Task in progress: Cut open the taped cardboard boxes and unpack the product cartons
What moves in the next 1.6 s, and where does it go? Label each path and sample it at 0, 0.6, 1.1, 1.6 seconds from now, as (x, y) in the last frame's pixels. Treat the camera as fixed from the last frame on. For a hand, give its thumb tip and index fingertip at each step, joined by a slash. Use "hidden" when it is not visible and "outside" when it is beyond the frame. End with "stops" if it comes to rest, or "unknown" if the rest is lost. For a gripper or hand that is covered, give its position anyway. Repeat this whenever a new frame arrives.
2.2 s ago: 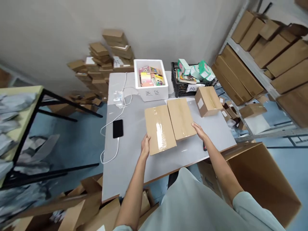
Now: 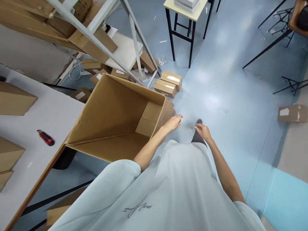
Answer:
taped cardboard box: (172, 80) (172, 80) (172, 80) (166, 77)
left hand: (177, 123)/(183, 118) (180, 87)/(182, 83) (168, 75)/(161, 75) (170, 83)/(162, 85)
right hand: (195, 128)/(193, 125) (189, 78)/(188, 77) (174, 71)/(174, 65) (171, 84)/(170, 75)

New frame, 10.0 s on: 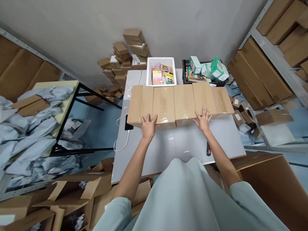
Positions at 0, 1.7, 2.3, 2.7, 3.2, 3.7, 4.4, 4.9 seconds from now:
taped cardboard box with white label: (222, 102) (238, 119) (200, 149) (176, 154) (179, 150) stops
left hand: (157, 124)/(156, 115) (230, 139)/(226, 124) (185, 159)/(185, 144) (157, 150)/(159, 142) (165, 171)/(162, 158) unknown
right hand: (194, 119)/(195, 111) (243, 130)/(243, 132) (203, 170)/(208, 163) (160, 183)/(166, 172) (198, 155)/(200, 149) (195, 155)/(194, 149) (199, 153)/(197, 148) (197, 162)/(196, 155)

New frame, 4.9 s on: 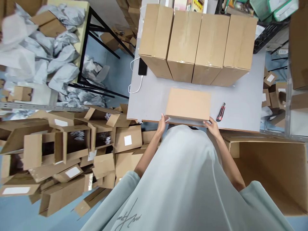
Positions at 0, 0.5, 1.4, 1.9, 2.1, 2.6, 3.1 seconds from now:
left hand: (162, 112)/(170, 113) (168, 105)/(168, 103) (173, 117)/(172, 113) (170, 106)/(171, 107) (165, 108)/(169, 109) (166, 114)/(170, 114) (166, 105)/(167, 104)
right hand: (203, 121)/(203, 116) (207, 105)/(205, 108) (203, 120)/(202, 114) (205, 110)/(203, 106) (211, 111)/(207, 108) (203, 119)/(202, 117) (208, 107)/(207, 109)

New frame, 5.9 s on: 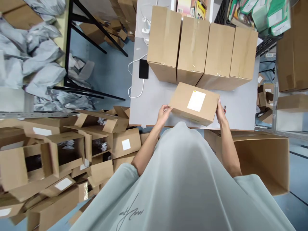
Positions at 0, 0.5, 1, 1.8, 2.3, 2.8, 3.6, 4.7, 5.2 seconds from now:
taped cardboard box with white label: (194, 103) (190, 107) (195, 107) (178, 103) (191, 106) (192, 109) (192, 109) (192, 108) (194, 105)
taped cardboard box: (218, 56) (218, 56) (218, 56) (218, 56) (218, 56) (218, 56) (243, 64) (248, 59) (248, 59)
taped cardboard box: (243, 57) (243, 57) (243, 57) (243, 57) (243, 57) (243, 57) (268, 67) (272, 61) (272, 61)
taped cardboard box: (164, 43) (164, 43) (164, 43) (164, 43) (164, 43) (164, 43) (191, 50) (199, 58) (199, 58)
taped cardboard box: (193, 50) (193, 50) (193, 50) (193, 50) (193, 50) (193, 50) (219, 58) (225, 57) (225, 57)
red and black utility knife: (225, 110) (225, 110) (225, 110) (225, 110) (225, 110) (225, 110) (225, 110) (215, 105) (222, 112)
left hand: (171, 107)/(170, 107) (170, 113)/(169, 113) (173, 105)/(176, 109) (176, 113)/(177, 103) (173, 105)/(172, 105) (153, 77)/(145, 74) (183, 71)/(177, 68) (174, 88)/(182, 97) (178, 105)/(175, 96)

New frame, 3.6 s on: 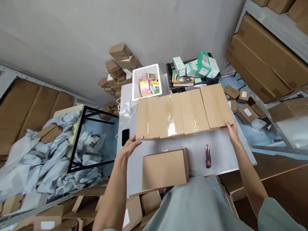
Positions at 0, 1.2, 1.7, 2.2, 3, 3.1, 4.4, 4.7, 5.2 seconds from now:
taped cardboard box with white label: (165, 169) (165, 168) (157, 172) (155, 180) (151, 181) (151, 181) (167, 172) (169, 169) (164, 170)
taped cardboard box: (148, 118) (158, 119) stops
red and black utility knife: (208, 156) (192, 153) (193, 167) (175, 172) (147, 181) (146, 182) (195, 167) (207, 158) (195, 168)
left hand: (146, 137)/(142, 135) (146, 152)/(160, 154) (145, 176)/(149, 158) (154, 188)/(155, 165) (154, 186)/(156, 165) (154, 186)/(155, 165) (154, 184)/(153, 164) (157, 172)/(151, 163) (145, 175)/(143, 167)
right hand: (224, 121)/(228, 117) (192, 146)/(193, 150) (192, 162)/(194, 164) unknown

